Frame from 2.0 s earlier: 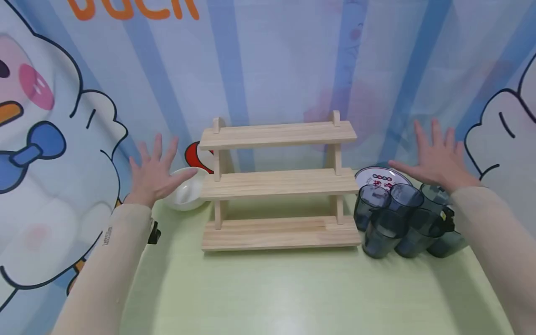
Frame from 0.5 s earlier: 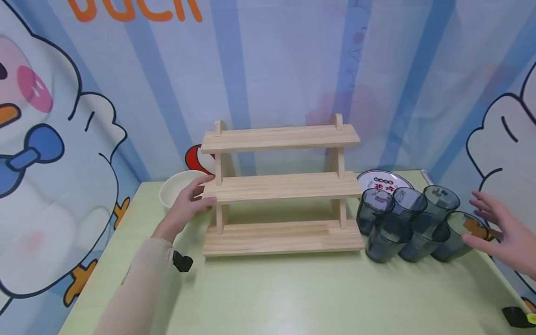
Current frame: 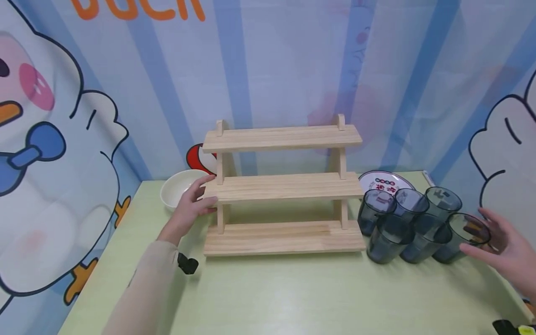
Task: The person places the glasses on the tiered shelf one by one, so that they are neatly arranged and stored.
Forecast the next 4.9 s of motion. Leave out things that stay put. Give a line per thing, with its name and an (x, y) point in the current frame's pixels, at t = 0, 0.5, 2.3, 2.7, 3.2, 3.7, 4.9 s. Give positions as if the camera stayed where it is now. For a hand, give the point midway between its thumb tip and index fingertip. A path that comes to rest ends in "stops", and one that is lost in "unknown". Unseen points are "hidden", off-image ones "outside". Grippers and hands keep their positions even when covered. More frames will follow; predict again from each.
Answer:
translucent blue-gray glass: (461, 238) (461, 237) (467, 193) (406, 174) (334, 157) (288, 130) hidden
right hand: (451, 217) (446, 221) (457, 173) (402, 160) (333, 142) (287, 120) unknown

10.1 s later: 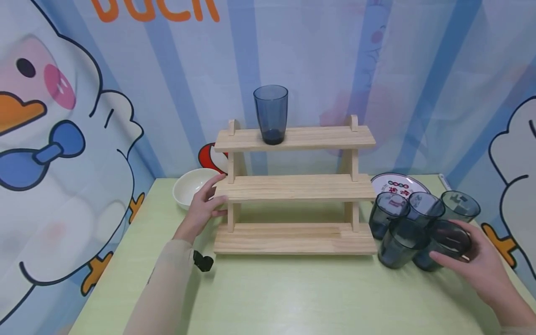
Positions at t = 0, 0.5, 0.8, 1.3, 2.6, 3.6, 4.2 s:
translucent blue-gray glass: (442, 246) (454, 249) (466, 243) (465, 220) (365, 146) (324, 121) (316, 115)
right hand: (422, 228) (439, 229) (451, 224) (447, 202) (357, 132) (318, 109) (312, 101)

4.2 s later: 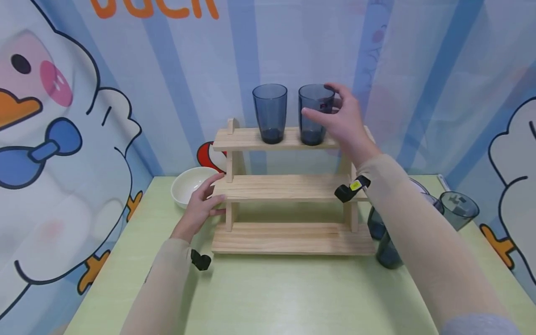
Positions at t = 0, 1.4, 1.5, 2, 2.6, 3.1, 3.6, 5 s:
translucent blue-gray glass: (389, 253) (389, 253) (389, 253) (389, 253) (389, 253) (389, 253) (389, 253) (401, 245)
right hand: (311, 100) (319, 108) (323, 110) (347, 121) (378, 143) (395, 178) (405, 209) (388, 230)

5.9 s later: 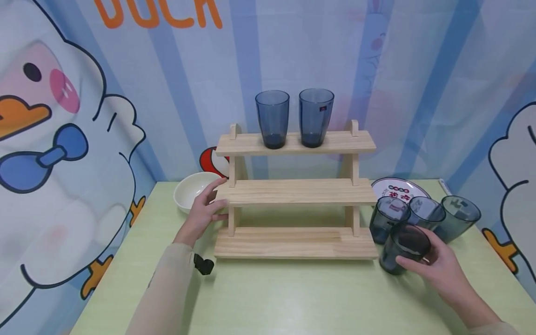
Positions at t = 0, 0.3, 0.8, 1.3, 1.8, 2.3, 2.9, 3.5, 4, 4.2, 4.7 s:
translucent blue-gray glass: (405, 249) (406, 251) (412, 253) (415, 248) (396, 230) (367, 209) (328, 184) (294, 172) (279, 170) stops
right hand: (391, 233) (393, 234) (397, 235) (401, 231) (384, 215) (356, 194) (320, 172) (288, 160) (275, 157) stops

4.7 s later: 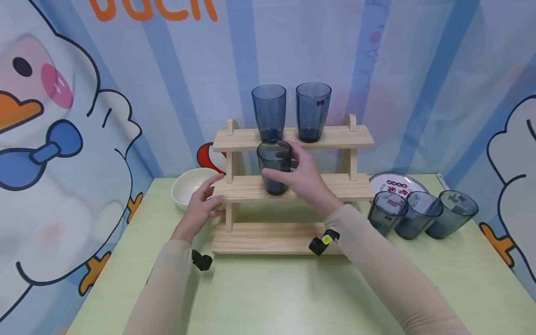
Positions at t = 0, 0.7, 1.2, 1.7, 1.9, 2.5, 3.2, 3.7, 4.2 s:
right hand: (270, 156) (273, 157) (289, 166) (321, 173) (337, 176) (388, 183) (448, 188) (449, 195) (439, 201)

